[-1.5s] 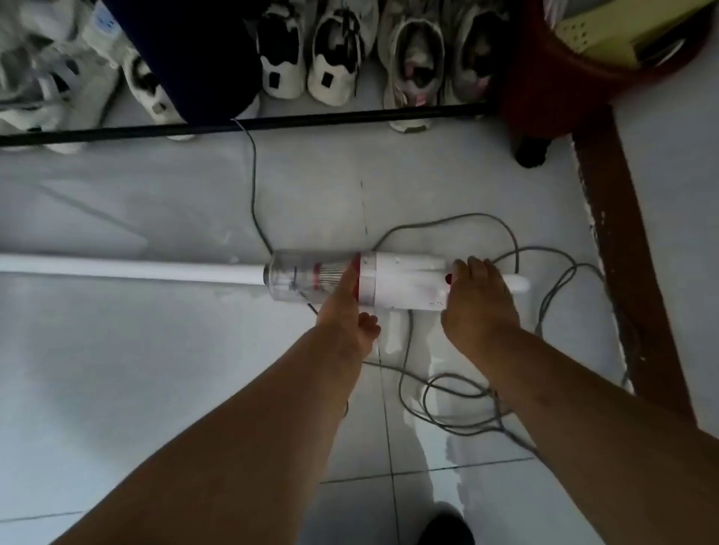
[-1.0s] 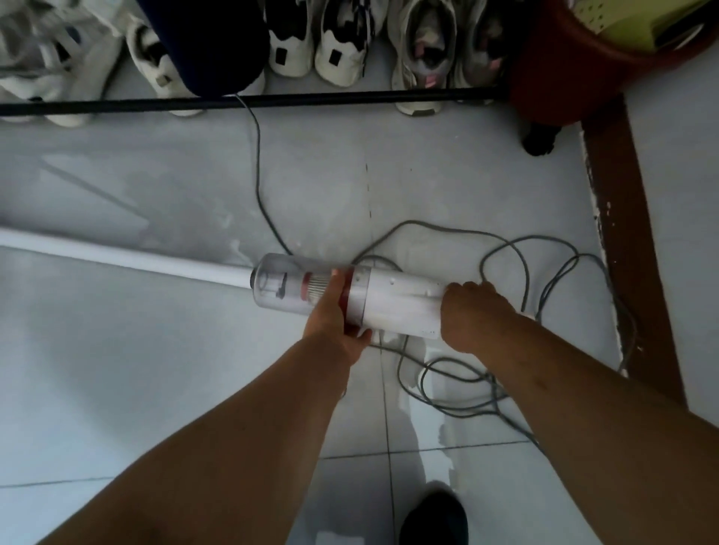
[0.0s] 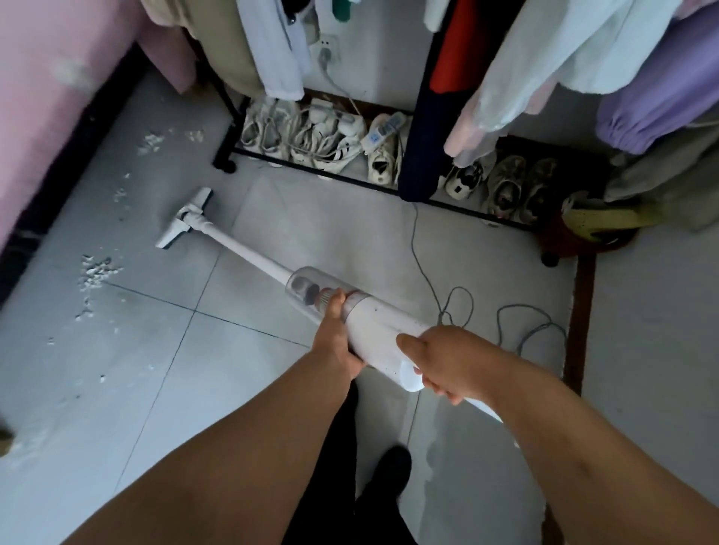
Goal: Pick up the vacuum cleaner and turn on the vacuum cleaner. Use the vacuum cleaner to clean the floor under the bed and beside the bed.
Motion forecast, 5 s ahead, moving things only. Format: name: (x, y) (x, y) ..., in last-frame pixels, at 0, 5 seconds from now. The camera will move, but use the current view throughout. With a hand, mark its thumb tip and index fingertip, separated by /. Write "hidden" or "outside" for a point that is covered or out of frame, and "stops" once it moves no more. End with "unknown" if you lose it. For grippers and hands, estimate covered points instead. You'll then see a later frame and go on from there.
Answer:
white corded stick vacuum cleaner: (311, 291) (179, 177)
left hand: (347, 286)/(371, 305) (204, 179)/(210, 194)

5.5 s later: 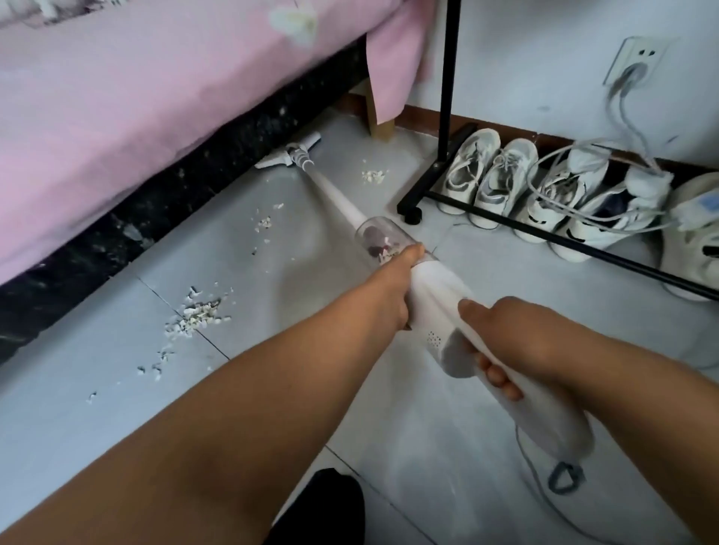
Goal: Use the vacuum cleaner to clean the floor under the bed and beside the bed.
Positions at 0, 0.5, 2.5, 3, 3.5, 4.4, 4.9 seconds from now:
white corded stick vacuum cleaner: (381, 239) (364, 234) (388, 255) (279, 311) (237, 391) (126, 479) (124, 531)
left hand: (433, 247)/(427, 274) (406, 239)/(406, 266) (450, 250)/(454, 283) (344, 279)/(361, 301) (315, 330)/(339, 349) (225, 397)/(255, 417) (235, 405)/(266, 433)
right hand: (460, 305)/(482, 363) (426, 313)/(425, 330) unknown

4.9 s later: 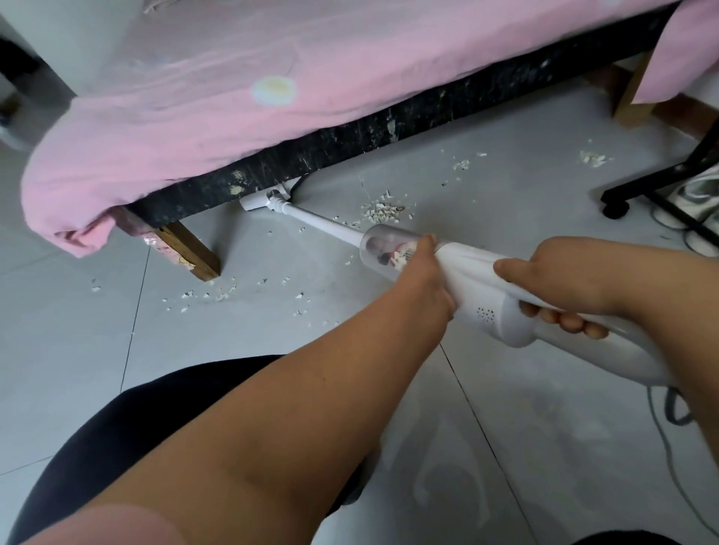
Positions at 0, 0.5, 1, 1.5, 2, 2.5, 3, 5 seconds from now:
white corded stick vacuum cleaner: (388, 249) (322, 258) (368, 229) (380, 226) (376, 198) (327, 149) (224, 141) outside
left hand: (446, 234)/(458, 257) (371, 247)/(376, 269) (415, 218)/(426, 236) (414, 226)/(421, 246) (422, 211)/(432, 246) (404, 163)/(436, 220) (279, 157)/(312, 205) (477, 80)/(541, 157)
right hand: (503, 264)/(536, 313) (413, 273)/(440, 310) (457, 242)/(488, 275) (446, 253)/(465, 279) (467, 228)/(492, 283) (494, 150)/(526, 239) (276, 129)/(298, 167) unknown

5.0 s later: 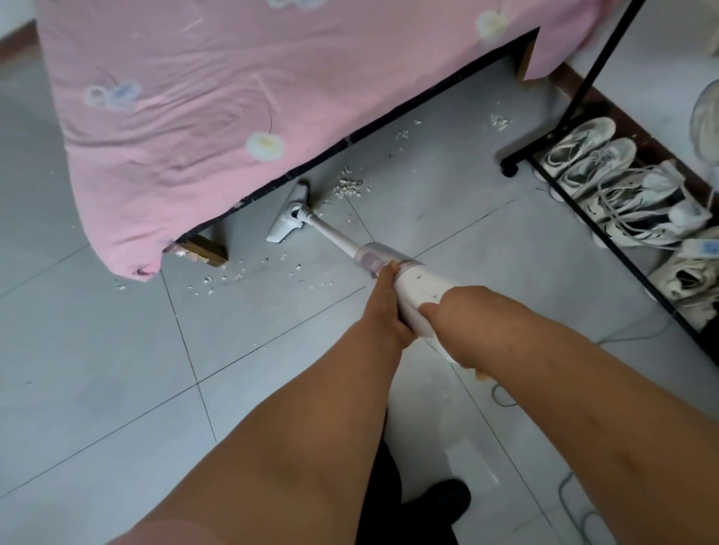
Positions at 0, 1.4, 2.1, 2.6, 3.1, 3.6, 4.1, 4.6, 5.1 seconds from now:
white corded stick vacuum cleaner: (376, 260) (620, 359) (644, 375) (581, 263) (550, 168) (545, 128) (549, 105) (555, 134) (601, 238)
left hand: (402, 258)/(423, 279) (687, 386)/(667, 424) outside/(685, 449) (608, 299)/(569, 321) (573, 217)/(541, 241) (568, 174)/(542, 200) (572, 148)/(552, 171) (578, 177)/(553, 202) (629, 274)/(596, 301)

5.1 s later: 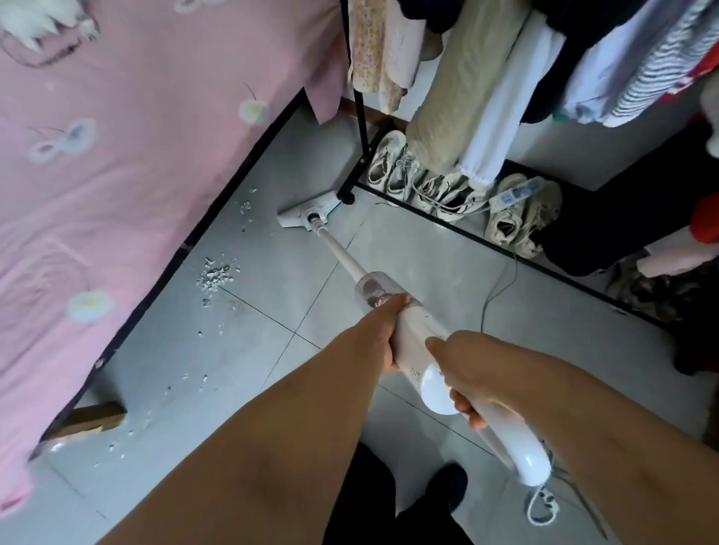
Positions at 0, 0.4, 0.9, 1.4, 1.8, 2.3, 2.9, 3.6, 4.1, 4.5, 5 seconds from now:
white corded stick vacuum cleaner: (377, 290) (432, 341) (424, 354) (405, 337) (412, 354) (392, 315) (335, 228) (281, 186) (302, 209) (372, 221) (351, 234)
left hand: (418, 297)/(415, 321) (477, 343)/(469, 365) (476, 359)/(462, 383) (451, 341)/(437, 359) (458, 351)/(449, 370) (437, 311)/(438, 335) (375, 226)/(383, 251) (314, 185)/(330, 205) (330, 204)/(350, 228) (402, 203)/(423, 227) (376, 213)/(404, 230)
right hand: (423, 345)/(444, 383) (502, 409)/(534, 462) (494, 428)/(519, 478) (456, 408)/(477, 457) (474, 433)/(506, 481) unknown

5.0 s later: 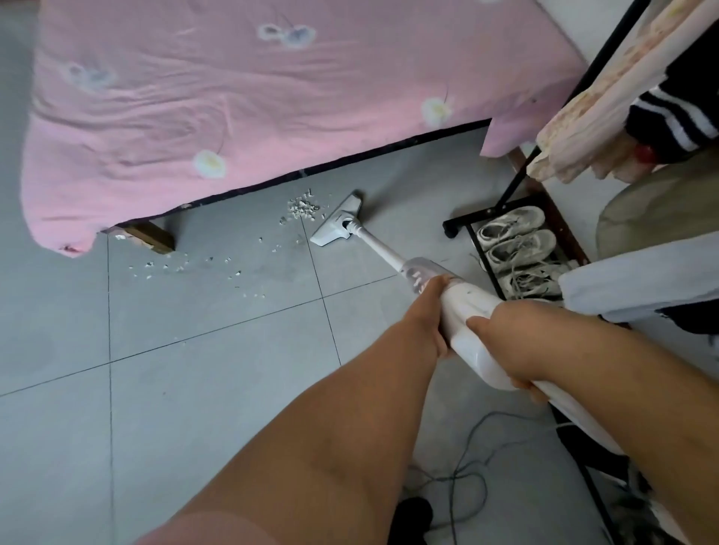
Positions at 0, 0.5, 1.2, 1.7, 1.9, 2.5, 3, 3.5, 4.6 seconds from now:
white corded stick vacuum cleaner: (422, 274) (369, 223) (318, 227) (343, 241) (323, 229) (307, 215) (402, 273) (429, 333) (298, 271)
left hand: (457, 274)/(468, 304) (399, 221)/(418, 249) (349, 225)/(367, 248) (382, 238)/(397, 265) (359, 229)/(376, 254) (344, 221)/(352, 243) (442, 276)/(446, 302) (472, 322)/(487, 353) (327, 261)/(357, 285)
right hand: (528, 374)/(471, 322) (442, 286)/(409, 266) (385, 280)/(355, 259) (426, 301)/(385, 270) (396, 285)/(366, 266) (378, 264)/(349, 241) (512, 378)/(453, 317) (512, 405)/(562, 428) (382, 338)/(336, 308)

